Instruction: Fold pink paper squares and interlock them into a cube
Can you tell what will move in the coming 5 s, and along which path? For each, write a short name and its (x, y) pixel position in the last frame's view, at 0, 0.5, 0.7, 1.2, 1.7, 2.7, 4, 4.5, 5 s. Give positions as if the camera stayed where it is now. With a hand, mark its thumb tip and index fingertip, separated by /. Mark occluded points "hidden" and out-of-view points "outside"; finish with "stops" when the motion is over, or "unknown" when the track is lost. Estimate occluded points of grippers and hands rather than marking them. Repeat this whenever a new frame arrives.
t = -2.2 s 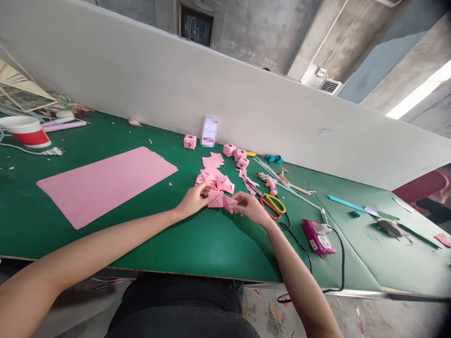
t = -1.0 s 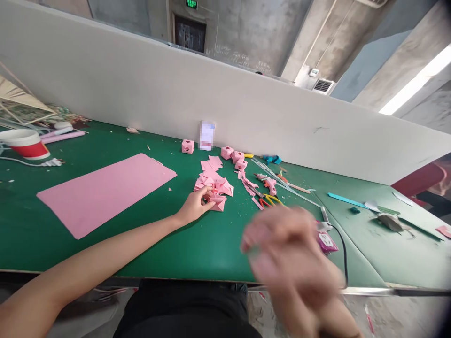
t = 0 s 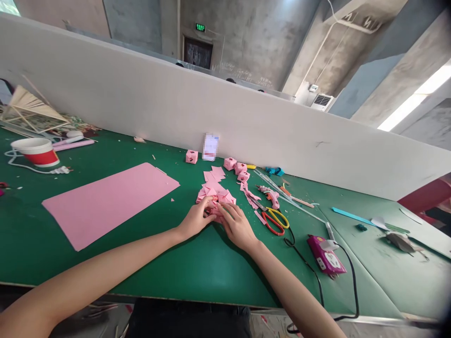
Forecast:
bunch of folded pink paper units: (216, 213) (219, 211) (221, 208) (220, 210) (220, 210) (221, 211) (208, 198) (209, 199) (211, 202)
folded pink paper square: hidden hidden hidden hidden hidden hidden (217, 211) (216, 223) (216, 228)
left hand: (217, 215)/(217, 201) (221, 215)/(221, 205) (223, 222)/(221, 197) (221, 224)/(223, 198) (221, 223)/(221, 198) (219, 202)/(227, 208) (209, 195)/(206, 196) (210, 196)/(208, 198) (211, 198)/(210, 200)
right hand: (224, 219)/(216, 204) (227, 214)/(221, 203) (229, 208)/(227, 199) (223, 210)/(223, 201) (222, 211)/(220, 206) (227, 213)/(225, 211) (221, 211)/(220, 206) (220, 215)/(217, 217) (219, 223)/(217, 219)

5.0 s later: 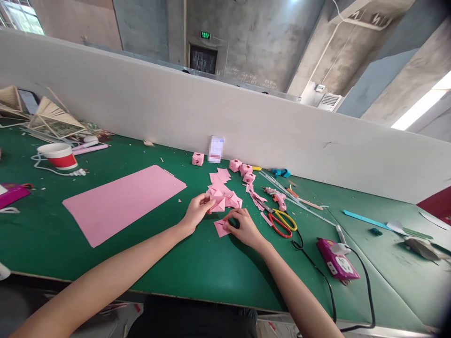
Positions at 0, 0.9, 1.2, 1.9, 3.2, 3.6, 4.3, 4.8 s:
folded pink paper square: (222, 228) (225, 225) (225, 224) (228, 210) hidden hidden hidden hidden
right hand: (225, 224)/(223, 220) (229, 222)/(226, 217) (227, 221)/(225, 215) (230, 213)/(233, 207) (241, 203)/(239, 202) (236, 198)/(237, 202) (224, 207)/(226, 209) (227, 203)/(228, 206)

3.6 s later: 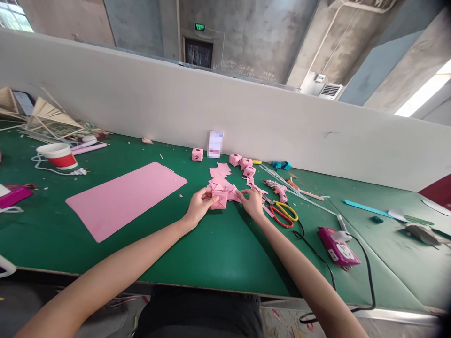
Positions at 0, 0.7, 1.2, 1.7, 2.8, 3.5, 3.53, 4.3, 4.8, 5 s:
left hand: (220, 197)/(216, 196) (218, 195)/(214, 194) (221, 194)/(217, 193) (220, 199)/(218, 195) (219, 194)/(212, 188) (223, 200)/(211, 183) (222, 200)/(211, 183) (217, 197)/(210, 185) (217, 199)/(212, 187) (220, 199)/(216, 190)
right hand: (237, 192)/(238, 195) (225, 201)/(227, 202) (228, 196)/(229, 199) (239, 198)/(237, 189) (227, 201)/(231, 200) (224, 201)/(230, 210) (224, 201)/(230, 211) (237, 191)/(237, 191) (230, 196)/(230, 198) (230, 195)/(230, 196)

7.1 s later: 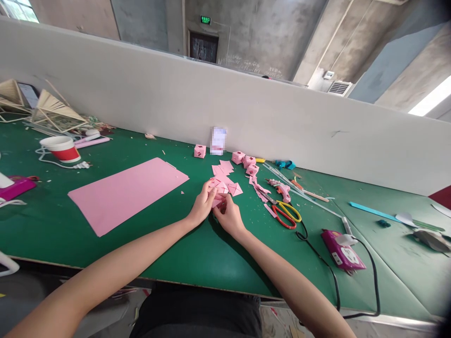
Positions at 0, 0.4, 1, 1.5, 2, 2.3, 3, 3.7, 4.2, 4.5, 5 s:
folded pink paper square: (235, 190) (235, 190) (235, 190) (235, 190) (235, 190) (235, 190) (235, 190) (234, 189) (238, 192) (230, 195) (226, 198)
left hand: (216, 188)/(215, 181) (217, 189)/(214, 184) (217, 190)/(216, 186) (217, 190)/(218, 187) (217, 190)/(218, 188) (217, 191)/(217, 190) (220, 190)/(219, 191) (222, 198)/(220, 190) (225, 199)/(221, 193) (225, 200)/(221, 195) (224, 203)/(220, 189)
right hand: (216, 208)/(216, 196) (216, 206)/(214, 199) (217, 199)/(212, 203) (214, 204)/(208, 207) (220, 206)/(216, 206) (220, 205)/(217, 204) (222, 205)/(222, 198) (235, 188)/(234, 184) (234, 191)/(237, 188) (231, 194)/(226, 197) (232, 192)/(228, 201)

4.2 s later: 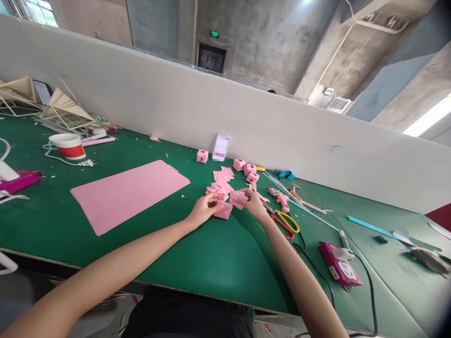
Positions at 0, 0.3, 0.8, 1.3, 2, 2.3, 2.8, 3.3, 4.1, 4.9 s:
folded pink paper square: (237, 199) (230, 202) (226, 205) (227, 205) (231, 201) (227, 208) (235, 206) (226, 206) hidden hidden
left hand: (225, 205)/(221, 199) (224, 206)/(221, 201) (224, 209)/(220, 195) (225, 212)/(223, 197) (227, 212)/(222, 196) (226, 211)/(221, 194) (227, 212)/(223, 203) (224, 207)/(218, 193) (217, 196)/(216, 190) (219, 197)/(218, 194)
right hand: (234, 198)/(237, 195) (230, 201)/(226, 203) (232, 198)/(227, 207) (233, 200)/(230, 203) (239, 197)/(234, 198) (227, 204)/(224, 206) (238, 197)/(235, 204) (226, 208)/(225, 204) (218, 212)/(224, 193) (217, 216)/(216, 206)

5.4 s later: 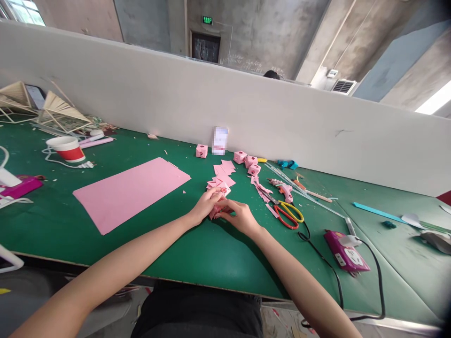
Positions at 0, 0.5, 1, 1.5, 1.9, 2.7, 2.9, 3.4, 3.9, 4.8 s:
folded pink paper square: hidden (224, 188) (224, 188) (226, 190) (230, 206) hidden hidden hidden hidden hidden
right hand: (218, 215)/(214, 207) (215, 214)/(213, 211) (235, 188)/(233, 187) (228, 188)/(230, 189) (232, 200)/(234, 205) (218, 217)/(216, 209) (218, 215)/(216, 207) (216, 215)/(218, 212) (220, 185)/(222, 181) (240, 183)/(233, 182)

